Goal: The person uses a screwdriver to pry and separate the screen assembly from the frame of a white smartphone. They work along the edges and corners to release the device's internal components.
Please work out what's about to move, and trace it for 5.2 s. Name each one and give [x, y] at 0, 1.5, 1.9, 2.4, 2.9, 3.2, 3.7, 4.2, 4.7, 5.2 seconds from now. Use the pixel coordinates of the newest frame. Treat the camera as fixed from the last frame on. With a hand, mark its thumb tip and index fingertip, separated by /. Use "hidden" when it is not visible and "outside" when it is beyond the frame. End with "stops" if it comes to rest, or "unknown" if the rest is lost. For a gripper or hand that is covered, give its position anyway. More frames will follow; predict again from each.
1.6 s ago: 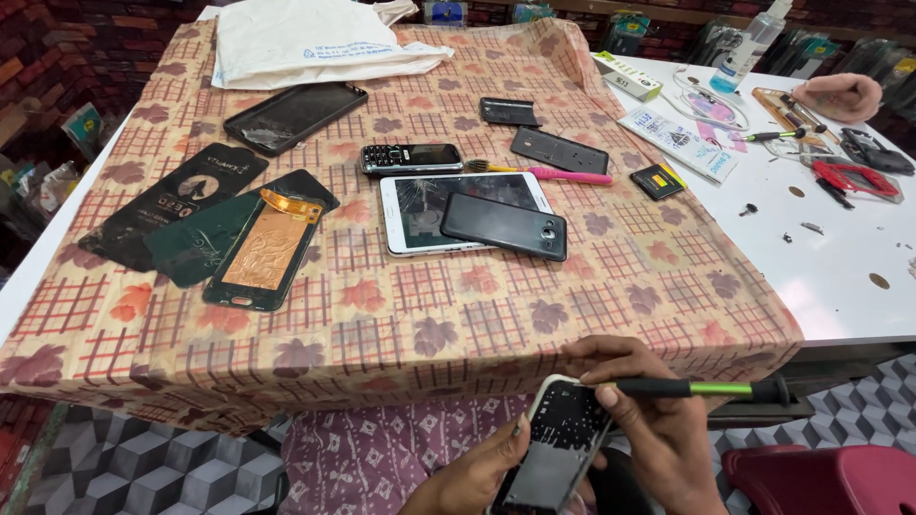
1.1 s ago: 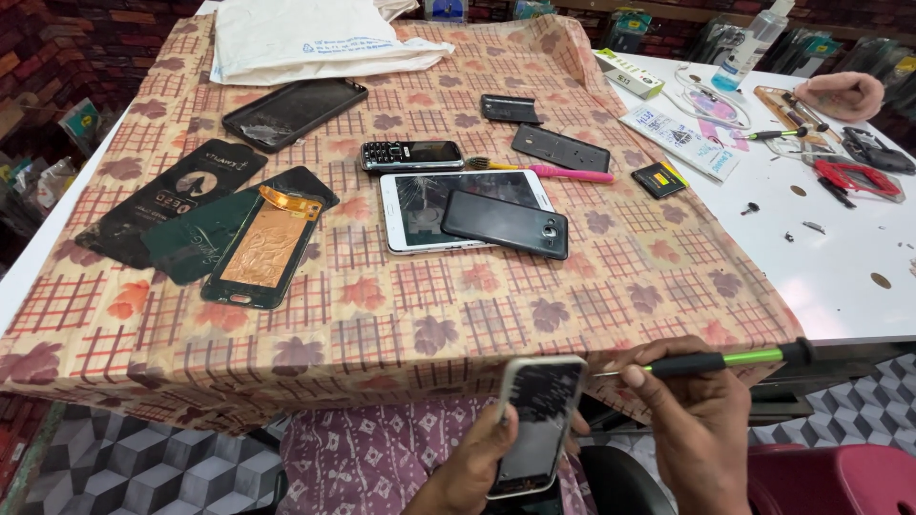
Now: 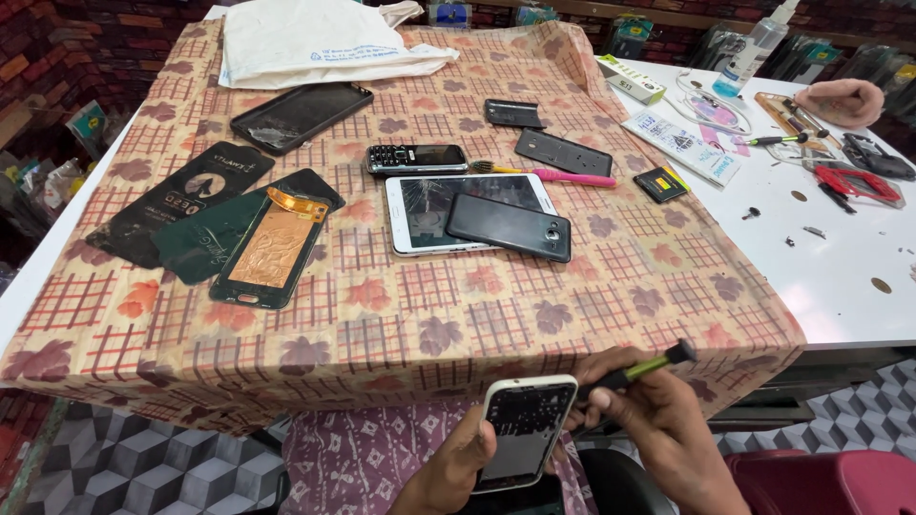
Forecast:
white smartphone with exposed frame: [522, 433] [519, 423] [519, 426] [519, 430] [521, 423] [528, 427] [533, 444] [535, 446] [520, 415] [509, 417]
green and black screwdriver: [630, 372] [673, 375] [669, 359] [665, 363] [664, 415] [665, 384] [645, 352] [644, 351] [698, 404] [665, 411]
left hand: [484, 421]/[534, 415] [468, 379]/[561, 404] [472, 381]/[555, 393] [467, 376]/[561, 395] [473, 388]/[548, 403] [494, 409]/[538, 430] [500, 407]/[540, 424] [500, 390]/[578, 445] [473, 382]/[558, 395] [461, 398]/[511, 390]
right hand: [600, 392]/[592, 376] [631, 375]/[636, 360] [635, 364]/[635, 349] [638, 371]/[637, 354] [613, 400]/[628, 382] [623, 388]/[627, 370] [628, 369]/[620, 355] [623, 368]/[616, 355] [653, 384]/[662, 370] [625, 396]/[636, 382]

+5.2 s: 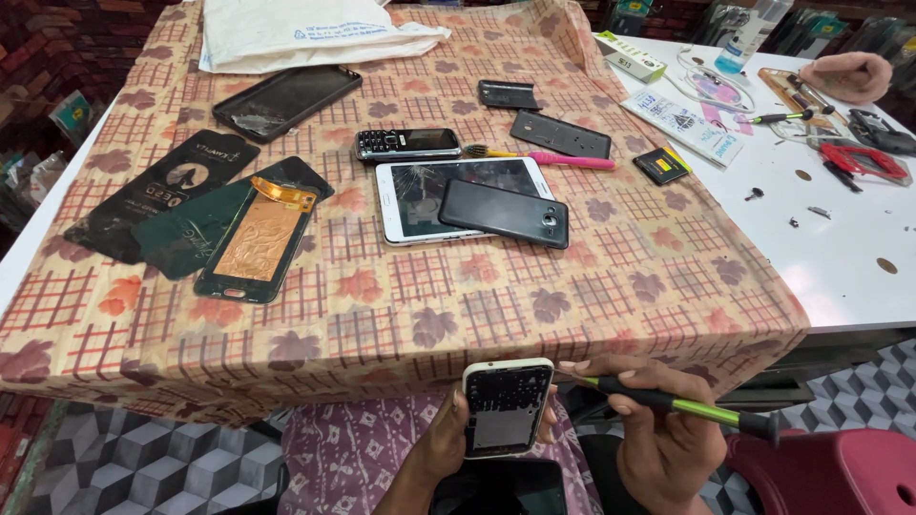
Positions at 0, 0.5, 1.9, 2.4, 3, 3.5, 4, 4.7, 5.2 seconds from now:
white smartphone with exposed frame: [505, 408] [506, 415] [515, 414] [513, 410] [520, 412] [523, 406] [535, 409] [539, 407] [546, 413]
green and black screwdriver: [664, 402] [655, 378] [660, 418] [666, 383] [679, 389] [666, 425] [682, 424] [658, 435] [641, 340]
left hand: [456, 390]/[507, 380] [460, 389]/[500, 384] [478, 415]/[496, 393] [476, 404]/[536, 378] [483, 405]/[546, 400] [482, 396]/[535, 370] [492, 423]/[544, 387] [504, 405]/[539, 403] [524, 401]/[546, 409]
right hand: [623, 387]/[634, 373] [614, 383]/[618, 362] [611, 404]/[628, 386] [623, 383]/[633, 366] [629, 390]/[639, 371] [611, 409]/[622, 387] [631, 409]/[639, 383] [606, 415]/[619, 392] [610, 354]/[608, 339]

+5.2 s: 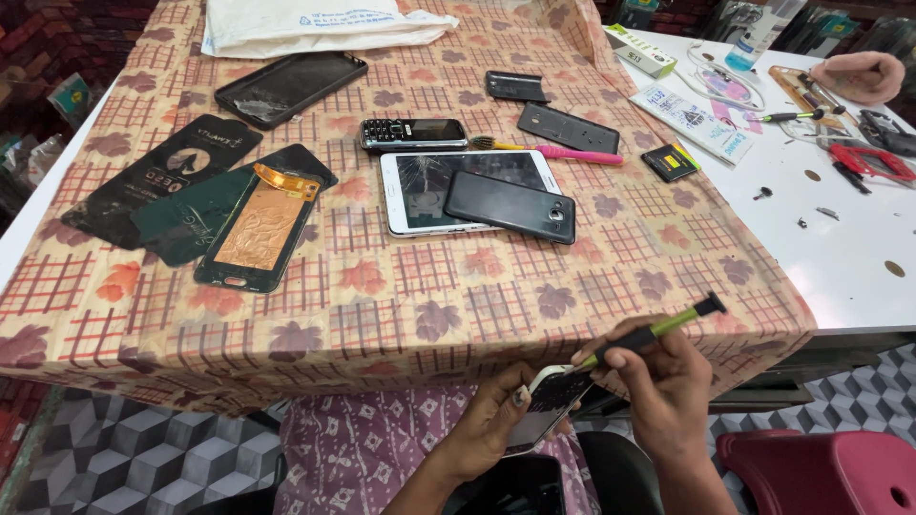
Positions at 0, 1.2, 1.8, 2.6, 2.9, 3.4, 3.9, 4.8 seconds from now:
white smartphone with exposed frame: [547, 408] [551, 422] [551, 438] [535, 437] [529, 423] [525, 425] [520, 424] [514, 438]
green and black screwdriver: [644, 336] [627, 331] [608, 357] [600, 397] [662, 387] [665, 387] [663, 380] [683, 402]
left hand: [525, 396]/[547, 404] [534, 392]/[572, 393] [538, 407]/[569, 443] [503, 420]/[566, 434] [507, 402]/[568, 407] [485, 398]/[568, 407] [470, 386]/[561, 394] [462, 361]/[568, 424]
right hand: [612, 350]/[611, 335] [600, 352]/[597, 339] [582, 381]/[581, 369] [566, 408]/[570, 390] [611, 389]/[619, 367] [615, 388]/[628, 368] [615, 384]/[625, 365] [626, 391]/[642, 375]

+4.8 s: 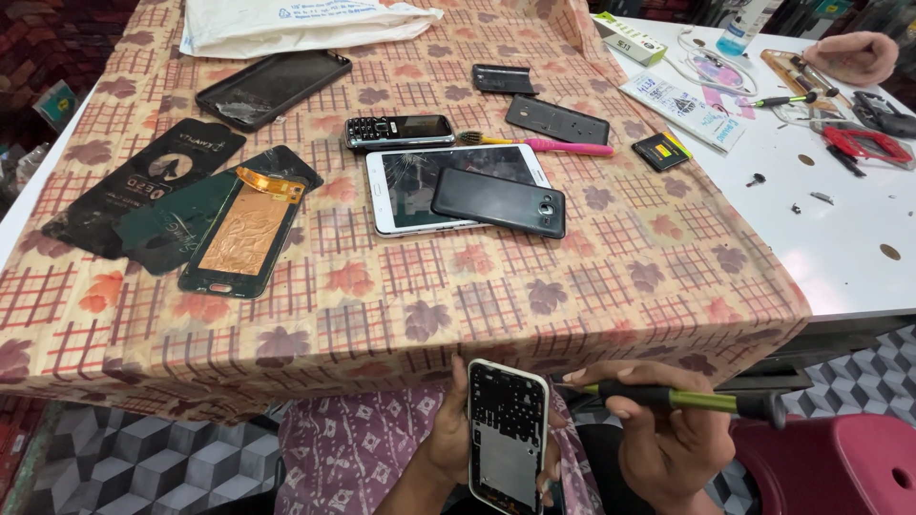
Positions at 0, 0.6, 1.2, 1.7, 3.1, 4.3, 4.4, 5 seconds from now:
green and black screwdriver: [673, 398] [643, 401] [618, 339] [616, 321] [632, 354] [594, 395] [594, 391] [582, 409]
left hand: [453, 360]/[561, 422] [447, 361]/[558, 404] [469, 367]/[557, 386] [471, 368]/[552, 395] [448, 389]/[521, 388] [500, 384]/[502, 403] [502, 385]/[497, 402] [491, 374]/[497, 388]
right hand: [616, 388]/[631, 371] [592, 393]/[608, 371] [586, 356]/[589, 342] [595, 336]/[591, 329] [594, 362]/[597, 338] [555, 397]/[561, 380] [558, 397]/[561, 379] [553, 401]/[551, 383]

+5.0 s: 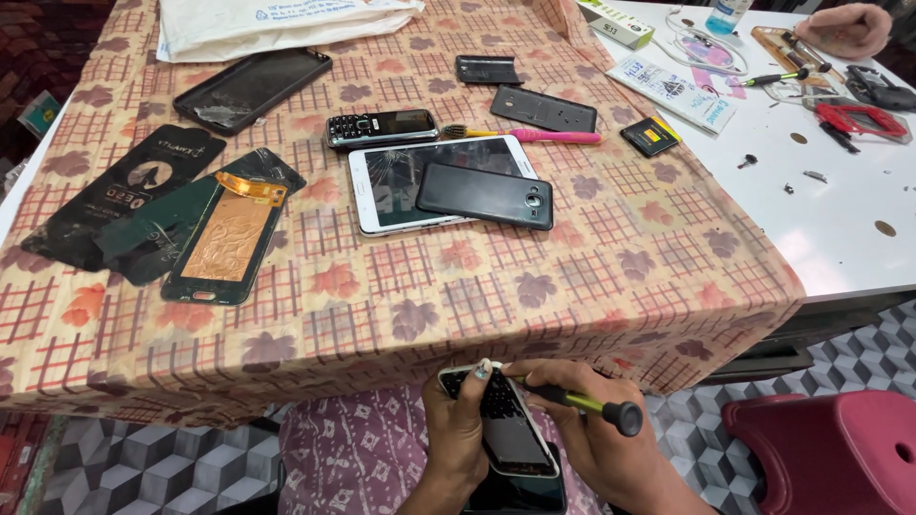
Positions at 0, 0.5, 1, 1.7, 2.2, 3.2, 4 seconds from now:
white smartphone with exposed frame: [502, 421] [487, 416] [475, 410] [470, 410] [460, 408] [460, 408] [445, 394]
green and black screwdriver: [572, 399] [612, 398] [568, 403] [557, 406] [547, 432] [621, 353] [595, 335]
left hand: [484, 368]/[490, 381] [460, 362]/[471, 373] [450, 360]/[457, 371] [451, 362]/[457, 372] [447, 367]/[449, 377] [392, 368]/[430, 367] [338, 405]/[390, 357]
right hand: [544, 392]/[541, 375] [559, 394]/[562, 378] [526, 390]/[527, 374] [514, 389]/[520, 373] [500, 403]/[511, 387] [587, 356]/[582, 340] [569, 350]/[553, 350]

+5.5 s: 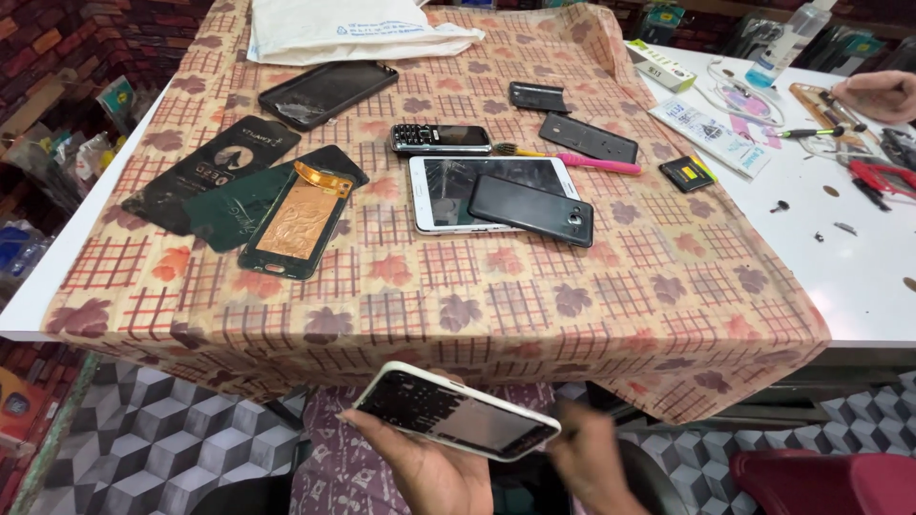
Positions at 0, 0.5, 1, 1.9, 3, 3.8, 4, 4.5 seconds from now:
white smartphone with exposed frame: [457, 412] [465, 398] [471, 397] [493, 397] [503, 411] [505, 414] [509, 421] [507, 411]
green and black screwdriver: hidden hidden hidden [633, 468] [618, 430] [611, 414] [633, 371] [637, 386]
left hand: [348, 409]/[415, 366] [365, 410]/[404, 368] [376, 397]/[425, 356] [411, 382]/[460, 351] [430, 390]/[472, 370] [446, 388]/[490, 387] [454, 387]/[479, 387] [443, 374]/[486, 366]
right hand: [540, 422]/[541, 416] [492, 497]/[482, 466] [528, 505]/[517, 474] [680, 477]/[658, 456] [569, 406]/[566, 383] [551, 397]/[566, 381] [580, 378]/[578, 369] [586, 380]/[581, 367]

